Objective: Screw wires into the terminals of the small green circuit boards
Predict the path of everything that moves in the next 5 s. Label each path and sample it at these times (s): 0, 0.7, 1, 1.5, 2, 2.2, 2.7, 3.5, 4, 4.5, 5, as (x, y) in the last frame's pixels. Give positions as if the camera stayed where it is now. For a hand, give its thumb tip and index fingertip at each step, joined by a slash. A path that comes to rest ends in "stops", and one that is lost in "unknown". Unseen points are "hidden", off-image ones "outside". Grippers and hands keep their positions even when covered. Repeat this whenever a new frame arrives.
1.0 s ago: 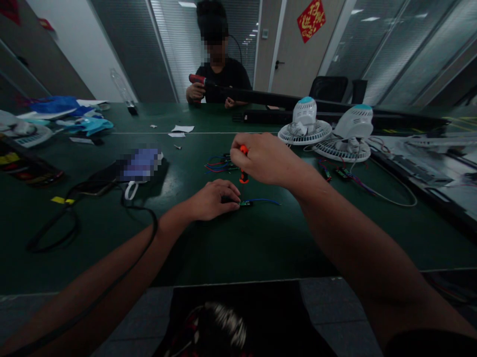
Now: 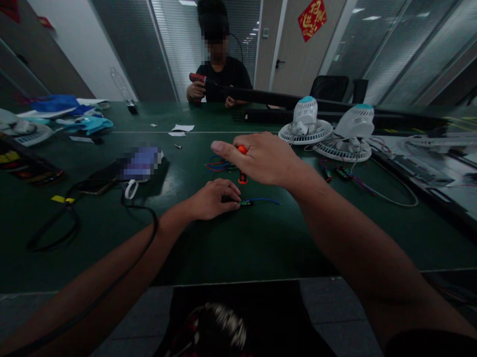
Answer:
right hand: (212, 144)/(236, 164) (233, 156)/(233, 154) (235, 154)/(233, 153) (207, 146)/(239, 170) (233, 156)/(236, 163) (233, 157)/(236, 161) (233, 154)/(234, 161) (231, 155)/(232, 157) (233, 158)/(233, 145) (233, 151)/(236, 152) (233, 152)/(235, 150)

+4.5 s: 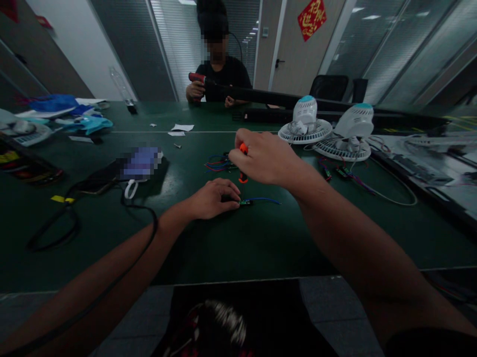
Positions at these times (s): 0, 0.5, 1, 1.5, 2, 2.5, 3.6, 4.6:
right hand: (233, 151)/(236, 151) (233, 151)/(234, 150) (234, 158)/(233, 150) (230, 154)/(233, 161) (232, 153)/(234, 159) (236, 157)/(235, 149) (236, 157)/(234, 151) (234, 155)/(235, 154)

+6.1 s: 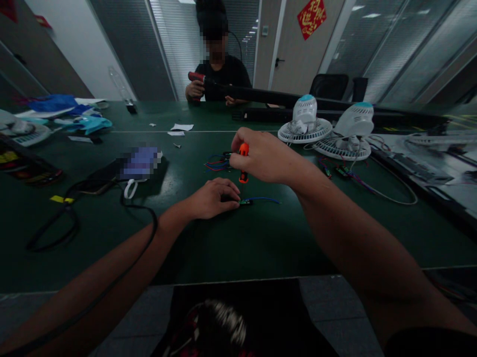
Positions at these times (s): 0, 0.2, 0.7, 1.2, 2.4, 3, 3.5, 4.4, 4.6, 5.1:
right hand: (234, 157)/(232, 151) (234, 155)/(233, 145) (222, 156)/(234, 151) (235, 150)/(236, 149) (219, 146)/(235, 161) (235, 153)/(233, 153) (235, 152)/(235, 159) (234, 156)/(235, 155) (234, 156)/(234, 154) (216, 142)/(237, 162)

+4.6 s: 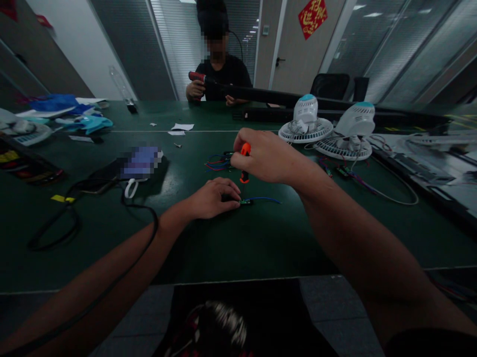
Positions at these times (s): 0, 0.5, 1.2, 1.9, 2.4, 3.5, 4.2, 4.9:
right hand: (235, 156)/(235, 154) (217, 142)/(238, 162) (235, 155)/(233, 154) (214, 144)/(239, 165) (235, 157)/(233, 157) (233, 148)/(237, 152) (237, 153)/(237, 148) (222, 148)/(237, 153)

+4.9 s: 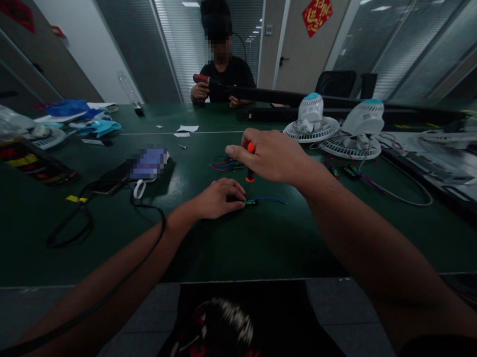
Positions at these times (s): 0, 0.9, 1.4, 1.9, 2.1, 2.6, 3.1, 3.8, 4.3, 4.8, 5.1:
orange and black screwdriver: (250, 172) (251, 172) (250, 172) (250, 171) (250, 171) (248, 172) (250, 171) (250, 170) (250, 171) (254, 168) (253, 160)
small green circuit board with blue wire: (250, 202) (251, 202) (250, 202) (250, 202) (250, 202) (250, 202) (251, 202) (250, 202) (251, 202) (250, 200) (243, 190)
left hand: (244, 204)/(244, 205) (244, 205)/(244, 204) (244, 205)/(244, 205) (243, 205)/(244, 205) (244, 205)/(244, 205) (243, 204)/(243, 204) (243, 204)/(244, 205) (243, 205)/(244, 205) (243, 205)/(244, 204) (241, 200)/(242, 201) (235, 191)/(238, 190)
right hand: (227, 149)/(242, 153) (242, 152)/(239, 155) (236, 148)/(241, 154) (241, 155)/(239, 148) (241, 156)/(239, 147) (225, 145)/(240, 158) (240, 153)/(240, 150) (241, 154)/(241, 147) (233, 155)/(244, 155) (240, 153)/(248, 155) (239, 149)/(249, 153)

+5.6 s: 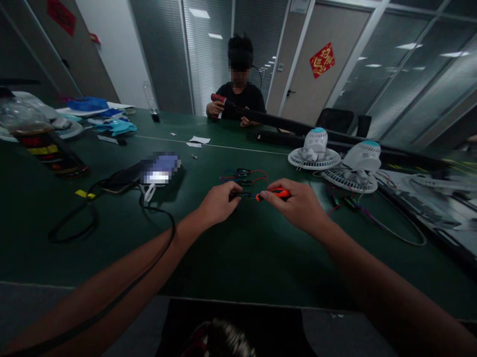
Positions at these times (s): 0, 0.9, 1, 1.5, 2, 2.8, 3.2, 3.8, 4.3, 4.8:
orange and black screwdriver: (267, 195) (285, 200) (285, 202) (282, 204) (282, 205) (269, 215) stops
left hand: (238, 198)/(243, 193) (239, 199)/(243, 201) (240, 199)/(244, 202) (242, 199)/(245, 203) (241, 199)/(244, 202) (234, 200)/(234, 196) (234, 200)/(233, 198) (237, 202)/(237, 196) stops
right hand: (263, 192)/(266, 194) (292, 193)/(289, 200) (291, 195)/(288, 202) (286, 199)/(284, 205) (285, 199)/(283, 206) (267, 210)/(263, 225) (266, 216)/(267, 229) (264, 219)/(266, 229) stops

